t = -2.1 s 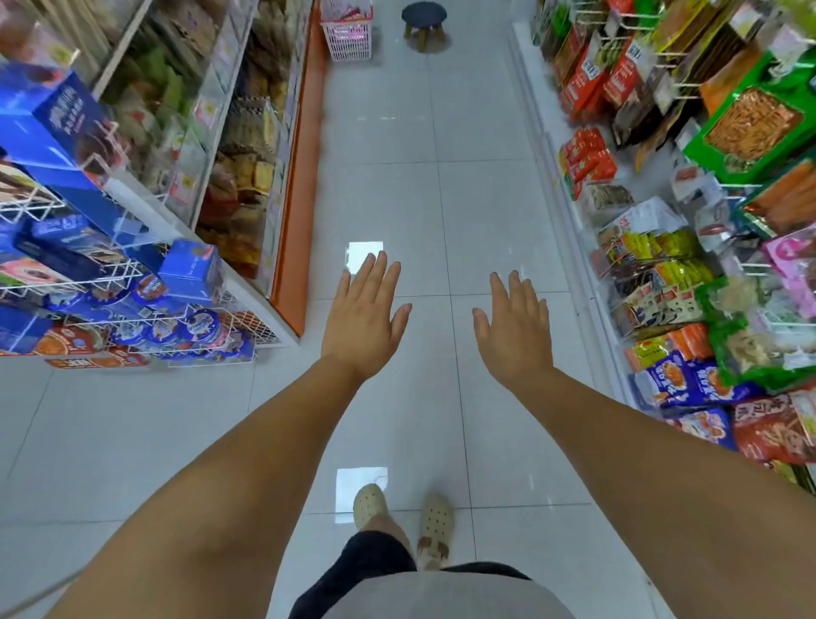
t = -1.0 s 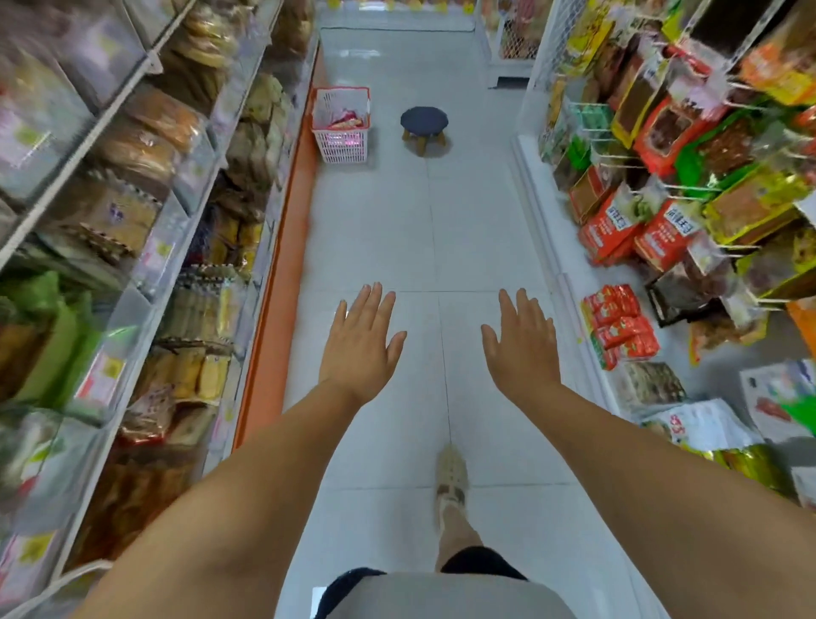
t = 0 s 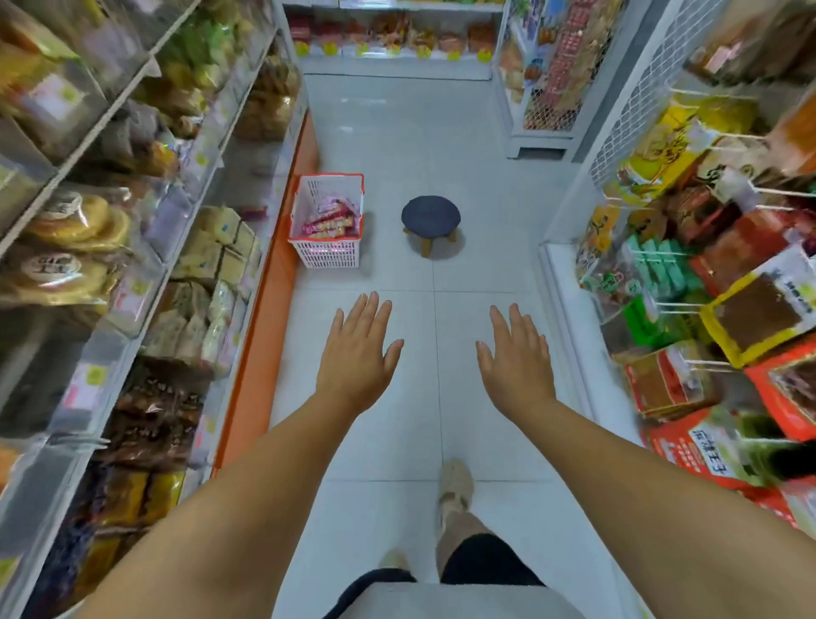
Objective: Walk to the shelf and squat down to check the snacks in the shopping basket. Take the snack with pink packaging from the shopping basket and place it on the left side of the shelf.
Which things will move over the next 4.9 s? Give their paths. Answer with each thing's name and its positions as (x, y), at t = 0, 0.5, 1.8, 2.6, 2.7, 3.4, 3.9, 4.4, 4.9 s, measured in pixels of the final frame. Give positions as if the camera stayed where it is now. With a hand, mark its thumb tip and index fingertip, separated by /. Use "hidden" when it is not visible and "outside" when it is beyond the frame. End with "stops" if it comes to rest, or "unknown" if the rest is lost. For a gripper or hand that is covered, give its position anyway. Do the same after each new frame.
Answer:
left hand: (396, 345)/(382, 304) (391, 162)/(375, 148) (302, 56)/(285, 59) (290, 84)/(275, 96) (301, 84)/(286, 100) (322, 183)/(310, 189) (327, 218)/(314, 223) (335, 213)/(324, 220) (337, 205)/(331, 213)
right hand: (485, 348)/(500, 313) (448, 163)/(453, 143) (329, 46)/(323, 39) (293, 65)/(283, 79) (302, 79)/(291, 87) (320, 172)/(310, 175) (322, 213)/(312, 215) (334, 210)/(323, 208) (343, 206)/(343, 203)

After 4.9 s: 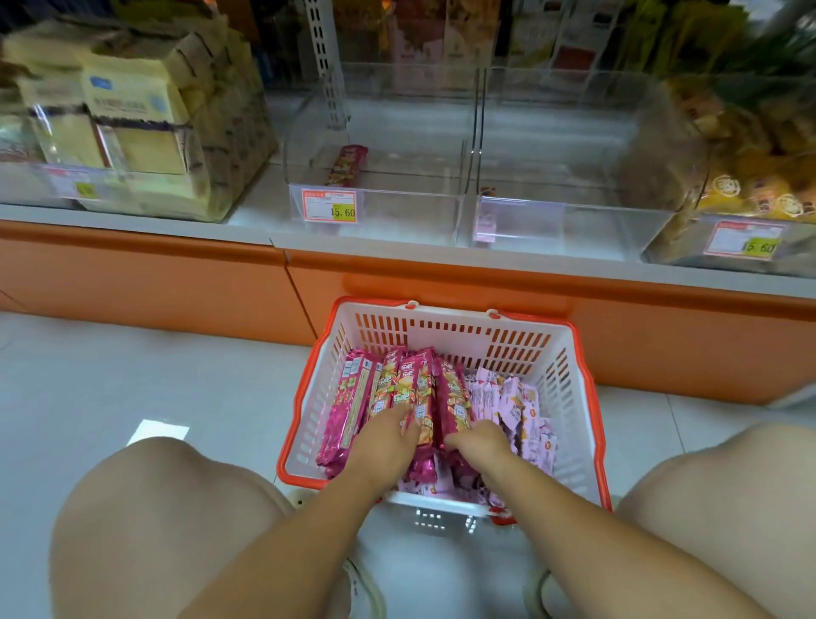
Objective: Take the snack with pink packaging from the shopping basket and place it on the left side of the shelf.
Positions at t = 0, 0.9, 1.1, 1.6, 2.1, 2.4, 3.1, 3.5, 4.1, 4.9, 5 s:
long pink snack pack: (454, 411) (452, 382) (447, 361) (380, 131) (364, 178) stops
long pink snack pack: hidden hidden hidden hidden hidden hidden (401, 398) (406, 396) (430, 363) (369, 124) (373, 108)
left hand: (419, 415)/(410, 399) (450, 409)/(450, 374) (445, 386)/(451, 348) (293, 151)/(275, 119) (285, 172)/(285, 136) (290, 176)/(288, 137) (408, 400)/(388, 390) (418, 453)/(386, 417) (416, 422)/(411, 396) (253, 138)/(253, 122) (268, 147)/(253, 122)
right hand: (448, 442)/(458, 441) (462, 362)/(470, 333) (457, 343)/(461, 319) (379, 119)/(379, 113) (366, 186)/(367, 189) (367, 192)/(369, 196) (448, 387)/(454, 370) (447, 406)/(448, 392) (430, 374)/(430, 357) (369, 158)/(374, 122) (373, 118)/(370, 110)

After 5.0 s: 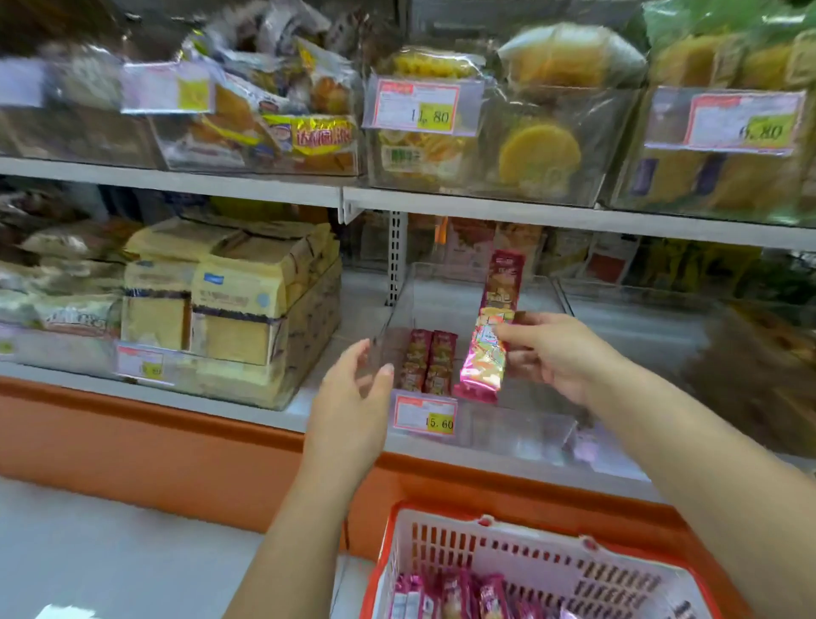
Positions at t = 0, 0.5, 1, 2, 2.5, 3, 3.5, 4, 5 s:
long pink snack pack: (491, 327) (464, 383) stops
long pink snack pack: hidden hidden outside outside outside outside outside (512, 310) (484, 386)
left hand: (387, 363)/(370, 332) (394, 372)/(389, 337) (392, 420)/(364, 389) outside outside outside outside (393, 376)/(363, 333) (439, 504)/(428, 477)
right hand: (491, 337)/(484, 326) (468, 398)/(473, 397) (579, 422)/(570, 398) outside outside outside outside/(551, 605) (511, 314)/(522, 297) (646, 480)/(636, 452)

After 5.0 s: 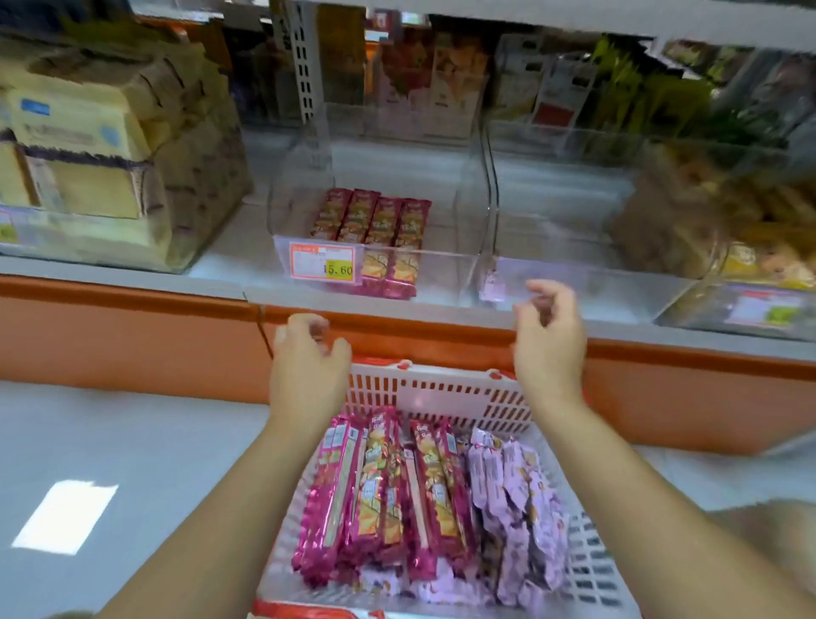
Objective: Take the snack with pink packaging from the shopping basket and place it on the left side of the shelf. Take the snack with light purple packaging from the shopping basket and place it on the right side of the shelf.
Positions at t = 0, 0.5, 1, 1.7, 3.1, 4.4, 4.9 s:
small light purple snack pack: hidden (487, 480) (482, 484) (489, 480) (516, 271) stops
left hand: (338, 343)/(329, 323) (460, 500)/(462, 470) (478, 478)/(465, 465) (482, 503)/(489, 463) (477, 274)/(483, 234) (453, 435)/(460, 452) (462, 430)/(460, 428)
right hand: (530, 306)/(524, 281) (500, 493)/(527, 465) (495, 513)/(483, 466) (505, 465)/(507, 442) (523, 263)/(531, 263) (484, 494)/(499, 459) (479, 492)/(491, 457)

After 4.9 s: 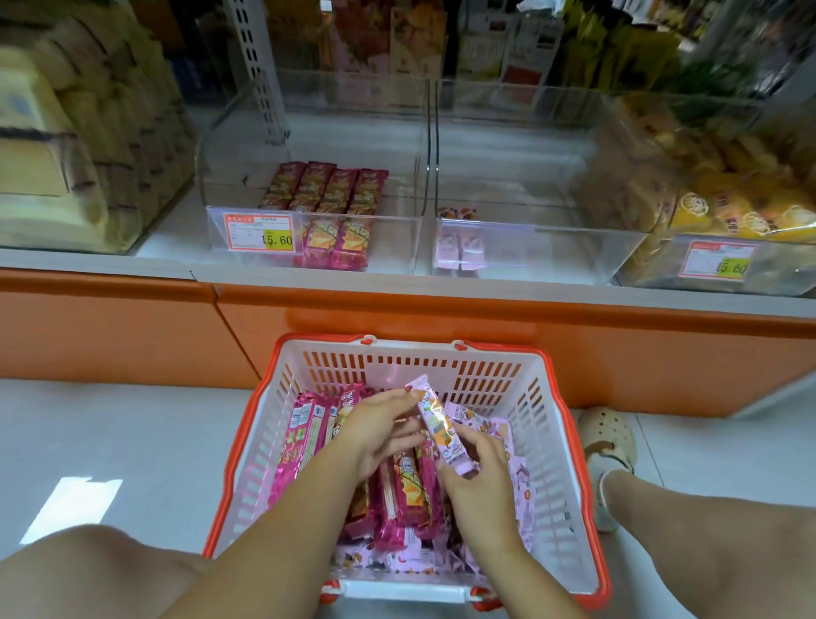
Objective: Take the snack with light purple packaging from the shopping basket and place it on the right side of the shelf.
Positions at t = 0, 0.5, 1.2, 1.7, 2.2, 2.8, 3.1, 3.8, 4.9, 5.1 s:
small light purple snack pack: (440, 425) (485, 279) (501, 240) (492, 243) stops
small light purple snack pack: hidden hidden hidden hidden (474, 451) (451, 438) (453, 448) (563, 134) (516, 246) (516, 246)
left hand: (420, 400)/(420, 399) (464, 245)/(470, 235) (425, 210)/(430, 166) (398, 270)/(417, 244) (428, 449)/(435, 430) (435, 404)/(442, 401) (438, 406)/(449, 411) (436, 204)/(426, 149) (423, 416)/(429, 393) (412, 453)/(419, 433)
right hand: (437, 460)/(446, 424) (478, 289)/(482, 262) (502, 238)/(519, 233) (548, 142)/(542, 120) (497, 470)/(513, 464) (450, 451)/(455, 425) (453, 480)/(455, 431) (562, 138)/(564, 112) (492, 435)/(487, 421) (473, 472)/(483, 471)

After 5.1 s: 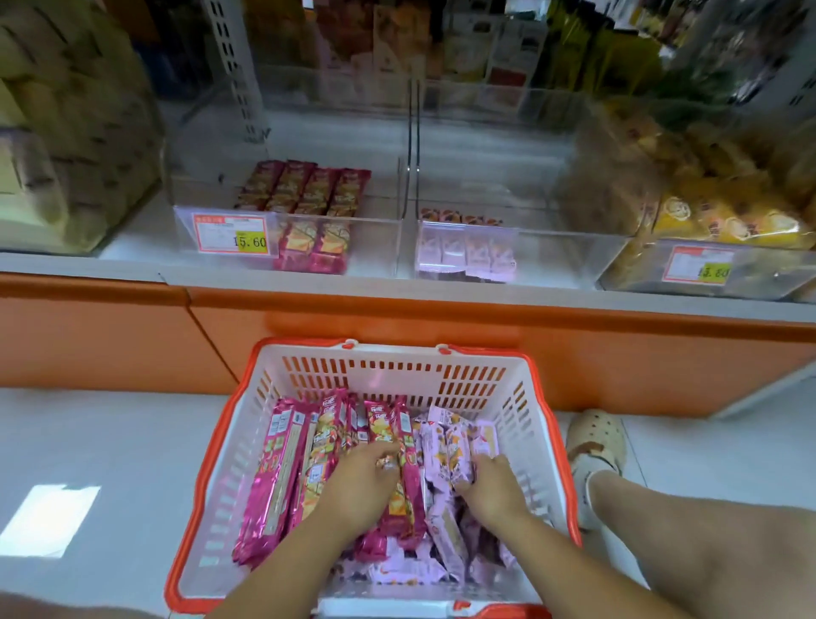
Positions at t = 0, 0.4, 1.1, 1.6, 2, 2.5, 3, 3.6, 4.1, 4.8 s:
small light purple snack pack: (459, 453) (456, 457) (438, 446) (485, 335) (545, 176) (522, 248) stops
small light purple snack pack: hidden hidden hidden hidden hidden hidden hidden (439, 457) (434, 449) (508, 300)
left hand: (394, 462)/(401, 441) (394, 461)/(397, 441) (426, 415)/(419, 410) (475, 302)/(472, 278) (420, 201)/(398, 142) (424, 219)/(404, 159) (403, 363)/(410, 334) (378, 456)/(382, 436) (418, 419)/(415, 424) (493, 261)/(501, 246)
right hand: (457, 479)/(468, 478) (463, 470)/(459, 467) (462, 488)/(458, 462) (487, 345)/(489, 317) (546, 173)/(551, 165) (535, 246)/(543, 250) (486, 298)/(473, 285) (434, 467)/(447, 487) (430, 485)/(447, 467) (500, 297)/(506, 277)

